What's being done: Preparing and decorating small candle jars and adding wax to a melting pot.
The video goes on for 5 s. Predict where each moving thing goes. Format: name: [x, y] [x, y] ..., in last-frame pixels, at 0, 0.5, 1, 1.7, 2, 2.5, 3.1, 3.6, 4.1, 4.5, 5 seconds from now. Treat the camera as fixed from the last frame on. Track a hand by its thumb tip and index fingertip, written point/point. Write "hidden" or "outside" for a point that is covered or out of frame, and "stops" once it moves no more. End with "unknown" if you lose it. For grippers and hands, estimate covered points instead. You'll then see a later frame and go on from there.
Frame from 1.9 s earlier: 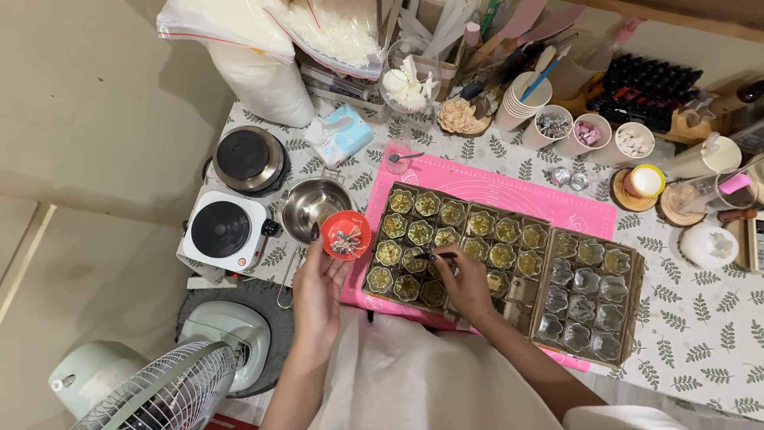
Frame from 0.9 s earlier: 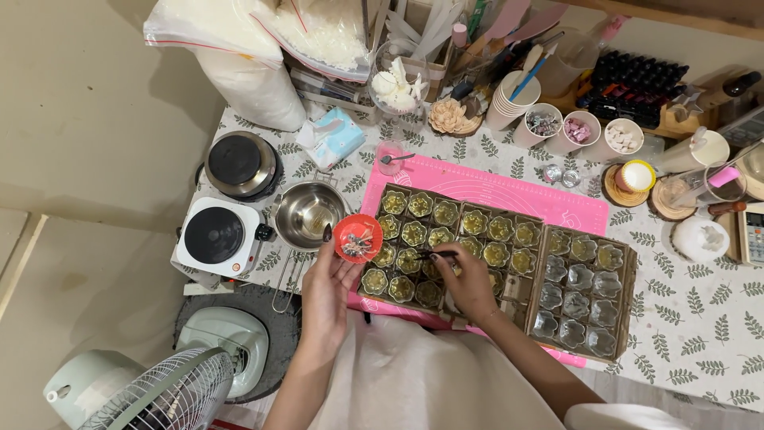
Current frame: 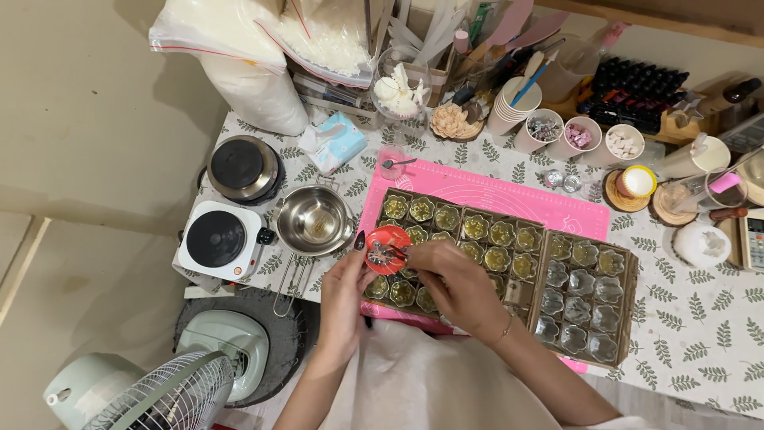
small red bowl of wicks: [387, 250] [389, 250] [348, 235] [358, 241] [378, 244] [420, 257] [419, 271] [324, 291] [306, 306] [301, 307] [333, 313]
black tweezers: [403, 252] [408, 251] [471, 262] [462, 270] [481, 260] [479, 263] [481, 258] [437, 274] [402, 293] [400, 296] [392, 328]
left hand: [358, 251]/[373, 252] [360, 250]/[377, 249] [321, 240]/[341, 232] [329, 243]/[348, 236] [349, 246]/[368, 240] [390, 263]/[407, 255] [390, 281]/[406, 268] [298, 307]/[315, 289] [277, 321]/[297, 306] [271, 320]/[292, 304] [301, 320]/[327, 311]
right hand: [420, 273]/[412, 260] [427, 264]/[421, 256] [475, 265]/[475, 257] [463, 278]/[465, 268] [481, 265]/[482, 256] [487, 267]/[483, 259] [486, 259]/[485, 253] [438, 277]/[436, 273] [401, 299]/[403, 291] [403, 303]/[405, 293] [395, 335]/[393, 323]

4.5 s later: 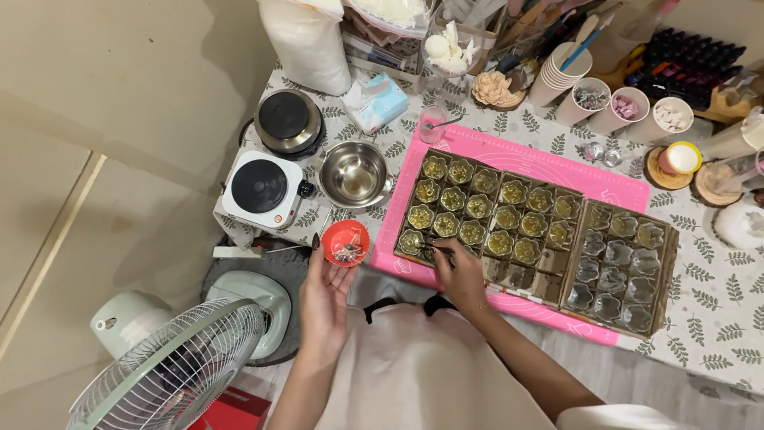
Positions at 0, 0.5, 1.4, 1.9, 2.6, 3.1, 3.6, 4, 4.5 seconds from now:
small red bowl of wicks: [345, 242] [378, 247] [402, 248] [388, 242] [358, 245] [363, 243] [379, 247] [396, 251] [401, 251]
black tweezers: [434, 247] [442, 255] [444, 228] [454, 236] [453, 259] [455, 258] [464, 250] [446, 238] [441, 237]
short candle wick with metal tab: hidden hidden hidden [400, 235] [433, 252] [431, 250] hidden hidden hidden
left hand: [317, 250]/[335, 241] [349, 249]/[372, 246] [377, 247]/[394, 242] [359, 245]/[380, 241] [331, 251]/[348, 244] [335, 248]/[354, 243] [351, 249]/[372, 245] [369, 252]/[387, 250] [373, 253]/[388, 248]
right hand: [437, 254]/[440, 245] [445, 262]/[443, 251] [444, 228]/[446, 229] [454, 239]/[454, 234] [454, 263]/[456, 256] [454, 264]/[458, 256] [467, 254]/[467, 246] [447, 239]/[449, 239] [443, 239]/[443, 237]

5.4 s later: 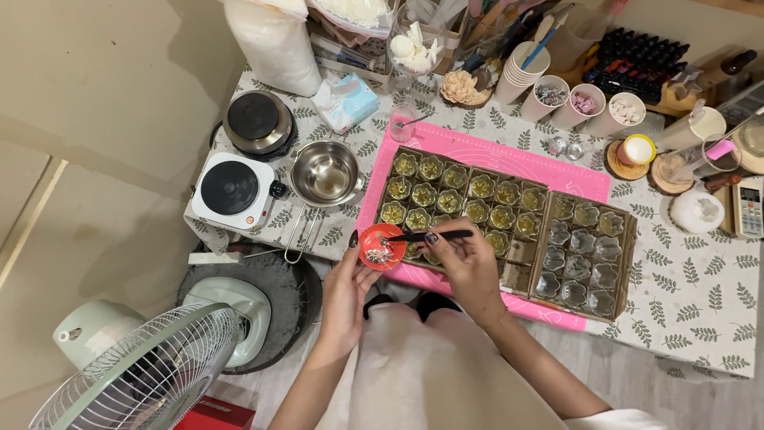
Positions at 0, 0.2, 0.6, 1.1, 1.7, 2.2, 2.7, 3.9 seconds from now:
small red bowl of wicks: [382, 246] [380, 245] [355, 240] [361, 242] [363, 245] [402, 250] [457, 227] [441, 202]
black tweezers: [430, 236] [447, 230] [474, 252] [466, 262] [468, 265] [460, 254] [509, 231] [525, 196]
short candle wick with metal tab: [384, 240] [397, 230] [443, 250] [440, 256] [436, 257] hidden hidden hidden
left hand: [352, 248]/[376, 246] [352, 247]/[375, 245] [329, 245]/[347, 240] [336, 245]/[353, 242] [336, 247]/[354, 248] [374, 244]/[393, 248] [433, 228]/[442, 228] [423, 208]/[432, 206]
right hand: [435, 241]/[435, 236] [454, 231]/[453, 230] [474, 254]/[474, 252] [467, 265]/[467, 263] [470, 267]/[472, 263] [464, 261]/[465, 250] [513, 235]/[517, 232] [520, 195]/[519, 195]

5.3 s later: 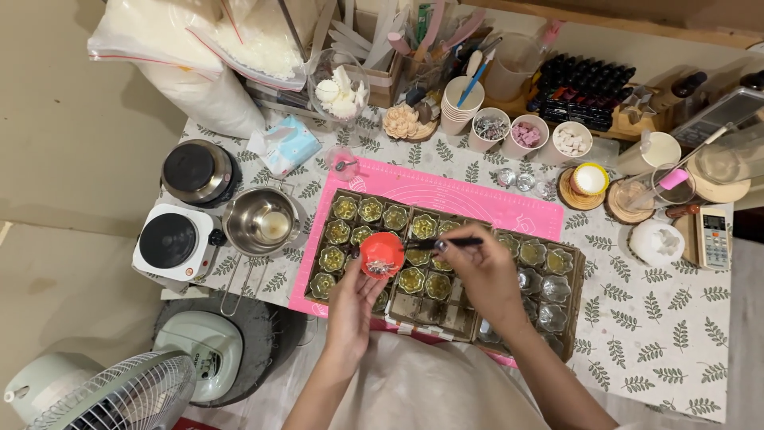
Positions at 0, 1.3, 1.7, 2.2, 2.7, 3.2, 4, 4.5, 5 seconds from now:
small red bowl of wicks: [382, 254] [386, 243] [386, 244] [390, 244] [392, 244] [376, 242] [381, 244] [398, 248] [400, 249]
black tweezers: [443, 244] [409, 258] [409, 255] [429, 251] [444, 244] [500, 224] [475, 240] [457, 252] [452, 250]
short candle wick with metal tab: hidden hidden hidden hidden [398, 245] [454, 217] [450, 234] stops
left hand: [356, 260]/[374, 258] [359, 251]/[379, 248] [358, 252]/[379, 247] [362, 251]/[383, 247] [363, 251]/[383, 247] [347, 252]/[368, 245] [352, 252]/[372, 247] [368, 255]/[387, 250] [371, 255]/[392, 253]
right hand: [445, 249]/[442, 241] [422, 268]/[420, 257] [427, 266]/[424, 255] [435, 259]/[434, 253] [449, 247]/[449, 242] [503, 226]/[504, 224] [478, 244]/[477, 243] [459, 258]/[459, 252] [456, 253]/[455, 251]

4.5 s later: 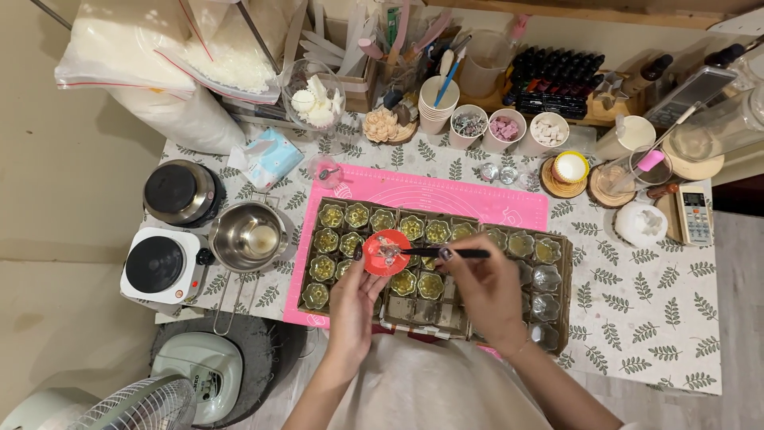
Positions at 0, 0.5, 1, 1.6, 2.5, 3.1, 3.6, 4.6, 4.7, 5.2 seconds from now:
small red bowl of wicks: [387, 252] [389, 253] [394, 255] [380, 254] [384, 257] [396, 259] [401, 261] [400, 259] [400, 259] [393, 258]
black tweezers: [444, 252] [439, 250] [441, 248] [508, 234] [488, 239] [447, 253] [428, 257] [414, 260] [413, 259] [430, 254]
left hand: [357, 261]/[376, 255] [360, 261]/[381, 257] [367, 263]/[386, 257] [353, 262]/[372, 257] [357, 264]/[377, 258] [368, 267]/[385, 262] [374, 268]/[386, 270] [371, 266]/[385, 264] [371, 267]/[385, 266] [363, 264]/[382, 261]
right hand: [446, 258]/[446, 252] [443, 253]/[442, 251] [443, 250]/[442, 251] [511, 233]/[512, 233] [488, 237]/[493, 240] [450, 257]/[451, 255] [433, 264]/[432, 261] [428, 269]/[424, 262] [424, 270]/[421, 259] [435, 257]/[438, 250]

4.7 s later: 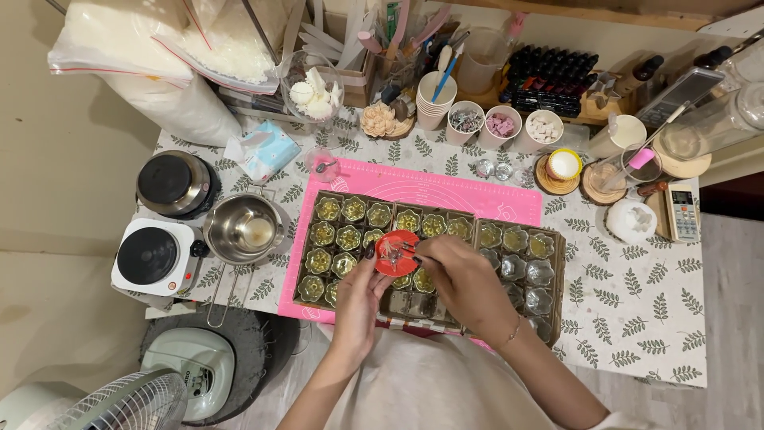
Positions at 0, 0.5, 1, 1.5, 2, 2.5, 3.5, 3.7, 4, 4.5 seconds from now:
small red bowl of wicks: [398, 253] [390, 252] [390, 252] [348, 249] [353, 256] [356, 256] [373, 255] stops
black tweezers: [413, 252] [429, 247] [435, 246] [457, 235] [439, 248] [443, 248] [400, 267] [401, 263] stops
left hand: [369, 260]/[383, 260] [361, 258]/[380, 255] [360, 258]/[379, 256] [320, 260]/[340, 250] [324, 267]/[345, 260] [325, 264]/[349, 257] [342, 263]/[365, 258] [345, 264]/[367, 259] [351, 266]/[371, 263] [347, 262]/[367, 255]
right hand: [424, 263]/[420, 252] [435, 250]/[438, 243] [442, 249]/[443, 243] [458, 236]/[457, 235] [441, 249]/[440, 249] [443, 250]/[445, 246] [409, 273]/[407, 264] [408, 268]/[406, 260] [401, 265]/[401, 255] [409, 266]/[408, 258]

